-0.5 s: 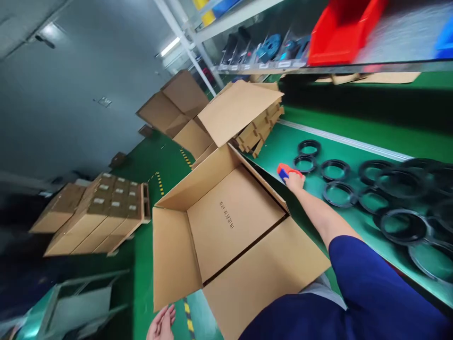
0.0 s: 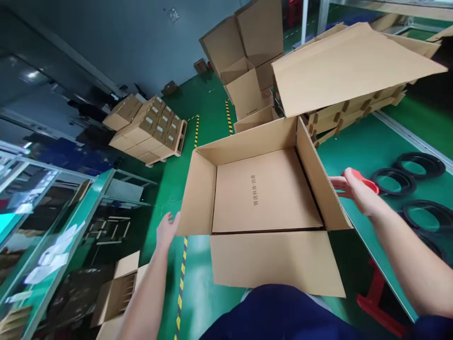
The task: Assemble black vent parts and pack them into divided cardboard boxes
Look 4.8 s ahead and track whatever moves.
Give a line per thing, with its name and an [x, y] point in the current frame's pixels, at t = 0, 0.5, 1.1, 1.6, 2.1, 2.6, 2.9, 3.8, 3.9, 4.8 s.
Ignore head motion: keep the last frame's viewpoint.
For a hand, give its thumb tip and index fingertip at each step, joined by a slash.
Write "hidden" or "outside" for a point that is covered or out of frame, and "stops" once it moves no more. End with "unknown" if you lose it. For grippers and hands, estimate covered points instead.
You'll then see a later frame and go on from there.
large cardboard box: [262, 198] [252, 209] [256, 209] [259, 203] [258, 192] [253, 192] [257, 194] [264, 204] [263, 203] [255, 197]
left hand: [178, 215]/[174, 215] [188, 207]/[189, 205] [242, 220]/[240, 205] [198, 233]/[199, 231] unknown
right hand: [338, 174]/[330, 187] [307, 201]/[321, 207] [248, 217]/[256, 204] [239, 212]/[235, 203] [237, 205]/[239, 202] [253, 172]/[252, 162] [255, 189]/[249, 183] [255, 205]/[255, 193] [248, 199]/[249, 190] [206, 188]/[214, 188]

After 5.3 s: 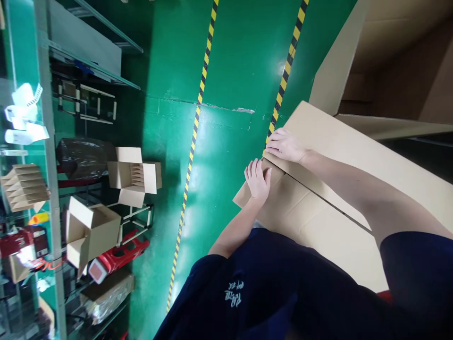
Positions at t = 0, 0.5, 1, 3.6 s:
right hand: [264, 149]/[265, 151] [262, 150]/[268, 153] [261, 148]/[267, 150] [276, 172]/[287, 172]

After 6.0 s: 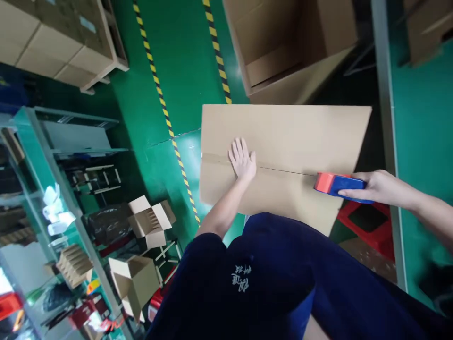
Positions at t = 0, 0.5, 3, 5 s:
large cardboard box: [276, 165] [275, 161] [280, 156] hidden
red and blue tape dispenser: [341, 186] [336, 180] [375, 225] [307, 243]
left hand: [240, 150]/[229, 139] [292, 157]/[285, 141] [369, 196]/[347, 186] unknown
right hand: [354, 177]/[359, 185] [328, 184]/[348, 186] [375, 223]/[365, 229] [305, 240]/[304, 249]

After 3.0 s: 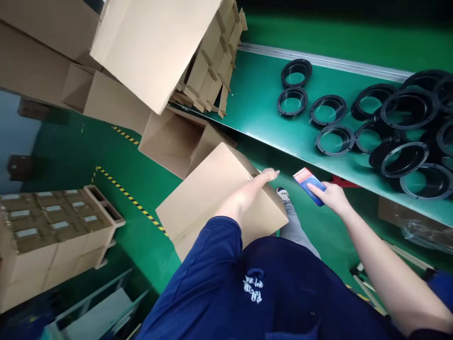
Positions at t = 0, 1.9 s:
red and blue tape dispenser: [310, 185] [311, 243]
right hand: [306, 186]/[313, 193] [305, 243]/[316, 251]

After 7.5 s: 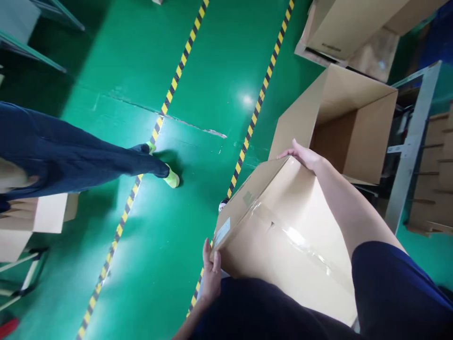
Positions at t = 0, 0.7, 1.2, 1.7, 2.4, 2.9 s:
large cardboard box: [290, 231] [294, 239] [291, 248] [310, 253] [324, 262] [335, 267]
left hand: [218, 250]/[210, 241] [215, 243]/[215, 249] [217, 240]/[221, 232] [220, 220]/[218, 208] [380, 238]/[372, 224] [388, 247]/[377, 237]
right hand: [287, 138]/[279, 157] [279, 155]/[278, 154] [235, 202]/[239, 197] [231, 245]/[228, 233] [327, 326]/[311, 306] [326, 318]/[315, 302]

